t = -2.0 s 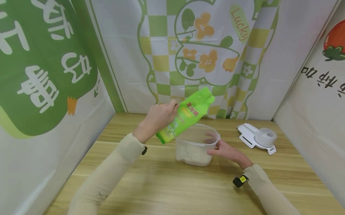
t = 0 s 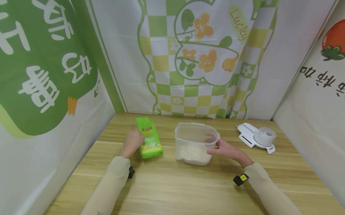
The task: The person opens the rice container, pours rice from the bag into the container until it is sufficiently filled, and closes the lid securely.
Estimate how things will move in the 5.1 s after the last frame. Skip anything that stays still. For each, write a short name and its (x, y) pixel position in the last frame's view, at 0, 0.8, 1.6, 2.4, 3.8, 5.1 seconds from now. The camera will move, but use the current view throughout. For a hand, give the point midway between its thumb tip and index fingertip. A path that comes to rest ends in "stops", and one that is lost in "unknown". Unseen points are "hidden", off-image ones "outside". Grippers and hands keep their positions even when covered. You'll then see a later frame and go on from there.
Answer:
left hand: (136, 134) (136, 140) (136, 131) (142, 112) (171, 118) (178, 130)
right hand: (201, 142) (201, 141) (203, 142) (212, 136) (233, 125) (249, 128)

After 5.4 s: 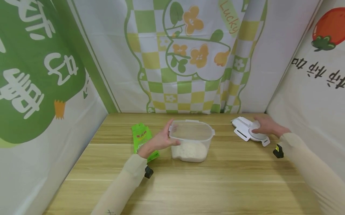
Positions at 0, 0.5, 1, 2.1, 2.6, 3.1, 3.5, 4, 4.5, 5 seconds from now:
white lid with measuring cup: (251, 130) (250, 129) (251, 126) (237, 117) (234, 117) (228, 115) (218, 118) (204, 123) (196, 126) (190, 129)
right hand: (246, 124) (246, 124) (246, 118) (239, 108) (238, 106) (235, 104) (225, 106) (215, 111) (209, 113) (203, 116)

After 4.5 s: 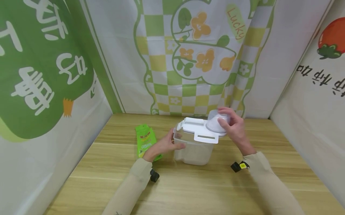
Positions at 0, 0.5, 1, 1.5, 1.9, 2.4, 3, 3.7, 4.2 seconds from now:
white lid with measuring cup: (203, 128) (197, 130) stops
left hand: (178, 136) (179, 134) (179, 135) (180, 136) (180, 137) (180, 137) (174, 135) (174, 127) (179, 131)
right hand: (213, 116) (207, 119) (204, 121) (203, 123) (203, 123) (203, 124) (204, 123) (210, 129) (205, 138)

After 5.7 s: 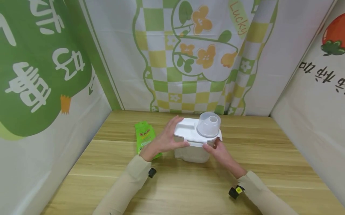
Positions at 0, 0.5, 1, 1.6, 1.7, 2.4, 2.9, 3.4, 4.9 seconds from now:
left hand: (181, 131) (182, 132) (182, 132) (182, 132) (182, 132) (181, 132) (179, 129) (178, 127) (176, 125)
right hand: (200, 137) (199, 138) (198, 137) (198, 136) (197, 136) (201, 136) (210, 129) (209, 128) (205, 133)

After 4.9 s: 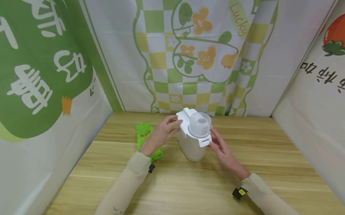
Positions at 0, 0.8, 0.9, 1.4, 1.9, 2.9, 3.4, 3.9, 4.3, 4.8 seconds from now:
clear plastic rice container: (192, 146) (193, 147) (193, 147) (194, 148) (194, 148) (194, 148) (194, 148) (194, 148) (195, 151) (197, 157)
white lid with measuring cup: (194, 125) (194, 125) (194, 125) (195, 125) (195, 126) (195, 125) (195, 125) (195, 126) (197, 129) (200, 134)
left hand: (176, 126) (184, 134) (186, 134) (188, 134) (189, 134) (188, 135) (188, 134) (187, 136) (188, 139) (188, 144)
right hand: (205, 135) (203, 137) (203, 137) (203, 137) (202, 137) (202, 136) (201, 135) (203, 133) (205, 126) (204, 123)

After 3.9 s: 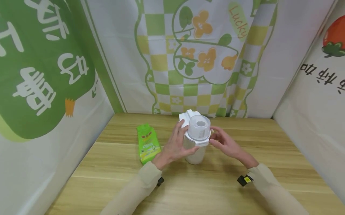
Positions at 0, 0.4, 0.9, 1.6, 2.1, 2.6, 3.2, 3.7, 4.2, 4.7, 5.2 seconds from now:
clear plastic rice container: (195, 149) (196, 152) (198, 158) (195, 156) (193, 153) (193, 151) (194, 148) stops
white lid with measuring cup: (196, 127) (198, 130) (201, 135) (198, 133) (196, 131) (195, 130) (195, 128) stops
left hand: (188, 137) (189, 140) (189, 145) (183, 140) (178, 136) (177, 133) (173, 127) (172, 127) (181, 132) stops
right hand: (204, 134) (206, 127) (204, 124) (204, 127) (204, 128) (205, 131) (205, 133) (205, 132) stops

